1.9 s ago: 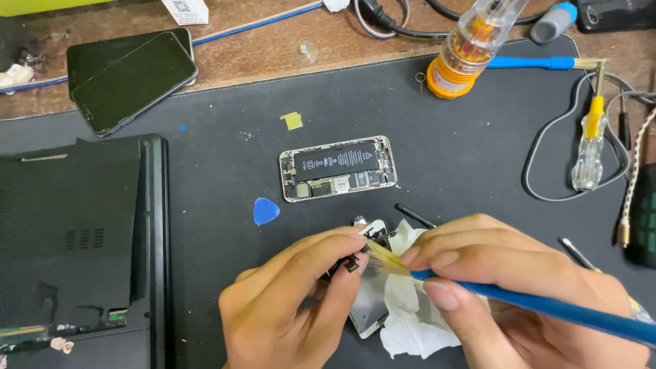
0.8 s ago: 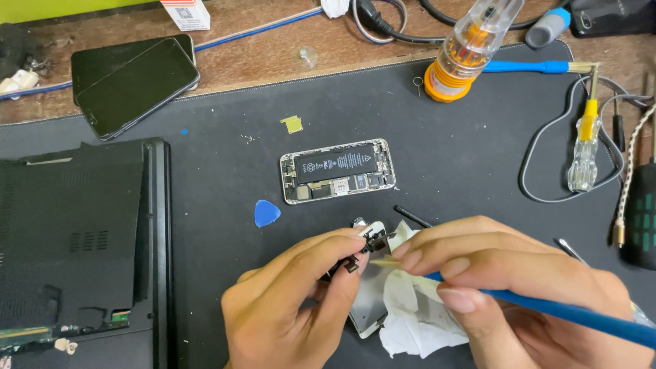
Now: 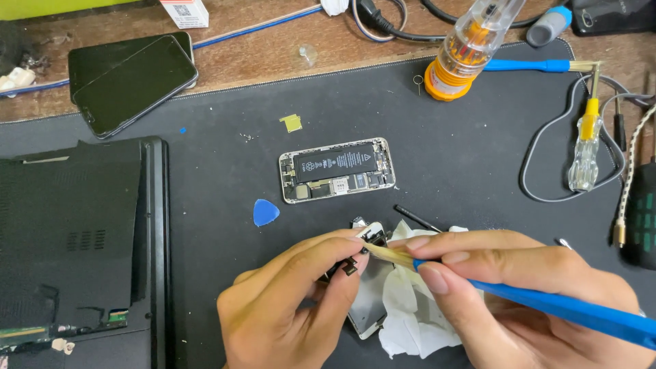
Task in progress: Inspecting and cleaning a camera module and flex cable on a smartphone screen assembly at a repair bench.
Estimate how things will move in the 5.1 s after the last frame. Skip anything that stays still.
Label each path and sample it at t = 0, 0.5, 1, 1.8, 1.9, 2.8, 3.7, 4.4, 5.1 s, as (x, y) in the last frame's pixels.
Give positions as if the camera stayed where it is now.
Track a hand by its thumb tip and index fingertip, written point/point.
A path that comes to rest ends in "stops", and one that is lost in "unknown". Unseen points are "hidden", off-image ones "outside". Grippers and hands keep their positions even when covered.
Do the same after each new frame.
blue-handled cleaning brush: (518, 296) hidden hidden (509, 156) stops
white tissue: (416, 313) (416, 313) (416, 313) (416, 313) (420, 307) (426, 339) stops
smartphone screen assembly with flex cable: (366, 287) (365, 286) (365, 288) (361, 285) (358, 285) (376, 288) (384, 290) (381, 295) (375, 299)
left hand: (346, 250)/(355, 250) (348, 247)/(354, 245) (343, 251)/(354, 246) (344, 246)/(346, 236) (342, 245)/(344, 233) (342, 279)/(375, 282) (372, 287)/(390, 293) (344, 284)/(382, 286) (338, 283)/(377, 289)

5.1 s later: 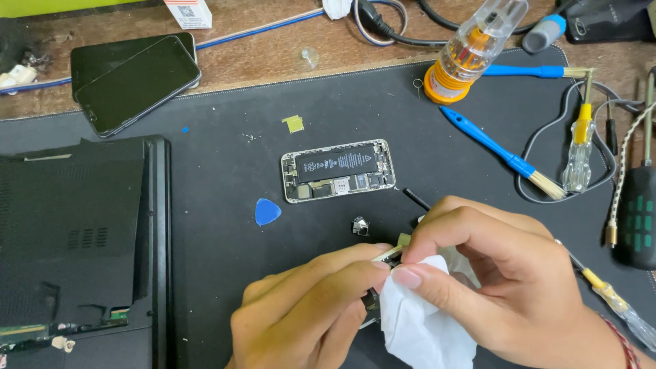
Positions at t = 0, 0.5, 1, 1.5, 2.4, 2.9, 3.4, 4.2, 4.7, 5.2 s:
white tissue: (426, 322) (425, 321) (425, 320) (487, 205) (526, 185) stops
left hand: (340, 274)/(379, 279) (337, 276)/(380, 278) (336, 274)/(380, 280) (352, 257)/(366, 250) (358, 260)/(365, 244) (356, 260)/(365, 238) (352, 257)/(356, 235) (346, 257)/(357, 239) (373, 279)/(363, 241) (352, 263)/(361, 245)
right hand: (403, 271)/(407, 265) (403, 279)/(410, 271) (411, 267)/(419, 264) (558, 119)/(553, 113) (394, 256)/(385, 241) (387, 259)/(383, 239) (389, 254)/(389, 244) (387, 259)/(374, 256) (381, 258)/(382, 247) (370, 262)/(375, 243)

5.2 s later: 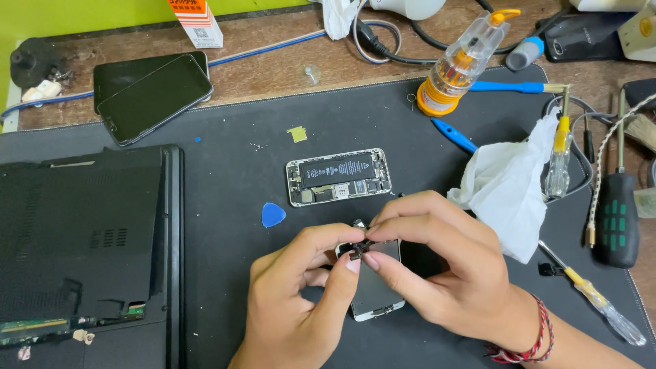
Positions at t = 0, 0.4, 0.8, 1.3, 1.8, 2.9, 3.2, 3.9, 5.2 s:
smartphone screen assembly with flex cable: (373, 280) (374, 281) (373, 281) (375, 282) (375, 281) (376, 291) (374, 293) (379, 312) (379, 303)
left hand: (353, 256)/(361, 240) (356, 257)/(363, 238) (347, 263)/(362, 237) (358, 262)/(366, 238) (355, 259)/(364, 243) (355, 261)/(360, 260) (353, 251)/(354, 258) (343, 240)/(348, 243) (349, 245)/(349, 241)
right hand: (369, 253)/(373, 236) (372, 251)/(375, 241) (384, 251)/(375, 235) (385, 257)/(378, 241) (377, 250)/(378, 237) (381, 266)/(383, 254) (383, 258)/(377, 248) (371, 258)/(360, 247) (382, 251)/(371, 240)

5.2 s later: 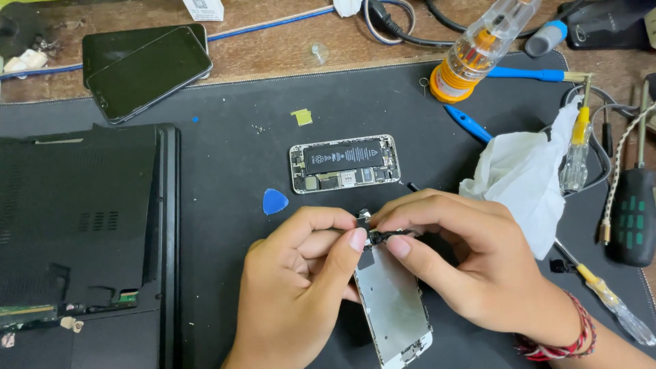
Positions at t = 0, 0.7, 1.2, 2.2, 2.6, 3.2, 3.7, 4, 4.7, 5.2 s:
smartphone screen assembly with flex cable: (390, 298) (386, 298) (387, 283) (380, 274) (383, 271) (387, 289) (397, 289) (401, 287) stops
left hand: (358, 236)/(358, 232) (355, 233)/(355, 228) (376, 251)/(367, 224) (361, 242)/(357, 231) stops
right hand: (395, 244)/(383, 231) (398, 240)/(384, 230) (397, 244)/(389, 230) (385, 252)/(380, 239) (391, 242)/(378, 219) (379, 241)/(369, 222) (386, 242)/(374, 221) stops

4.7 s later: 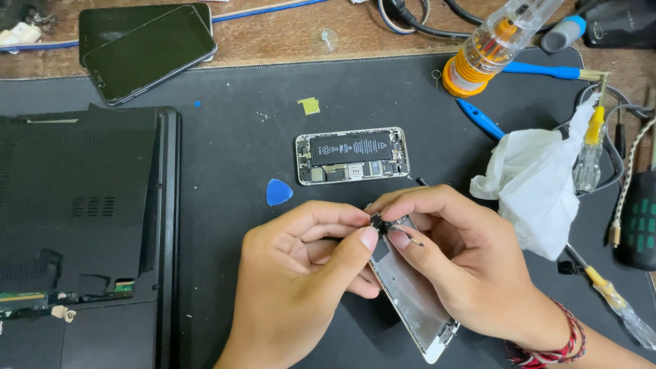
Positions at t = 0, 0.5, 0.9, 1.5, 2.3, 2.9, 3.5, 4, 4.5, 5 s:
smartphone screen assembly with flex cable: (411, 288) (413, 289) (413, 290) (413, 277) (413, 276) (399, 264) (400, 267) (404, 263) (404, 257) (409, 258)
left hand: (371, 234)/(371, 225) (372, 235)/(373, 225) (373, 235)/(374, 226) (374, 238)/(380, 225) (376, 243)/(382, 225) (395, 259)/(388, 235) (387, 257)/(390, 242) (394, 254)/(395, 246) (385, 248)/(391, 232) (390, 262)/(396, 226)
right hand: (400, 236)/(384, 218) (401, 237)/(385, 220) (403, 237)/(388, 219) (405, 235)/(391, 216) (405, 237)/(395, 218) (419, 256)/(423, 242) (419, 255)/(417, 249) (416, 253)/(427, 248) (420, 250)/(434, 222) (423, 241)/(437, 210)

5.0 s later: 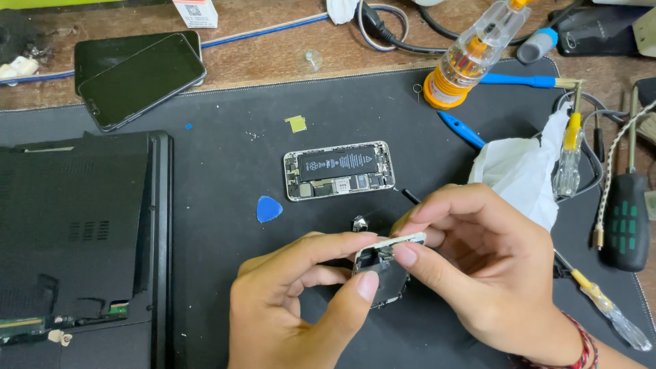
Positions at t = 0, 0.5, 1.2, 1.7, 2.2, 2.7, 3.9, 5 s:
smartphone screen assembly with flex cable: (387, 272) (379, 267) (371, 305) stops
left hand: (368, 276)/(373, 241) (352, 261)/(362, 223) (365, 263)/(356, 243) (350, 251)/(348, 251) (350, 260)/(347, 248) (350, 263)/(351, 253) (350, 264)/(351, 253) (365, 286)/(354, 251)
right hand: (402, 254)/(414, 224) (396, 244)/(406, 215) (362, 244)/(367, 240) (381, 233)/(364, 230) (380, 235)/(362, 233) (384, 236)/(364, 233) (384, 252)/(361, 235) (383, 252)/(361, 233)

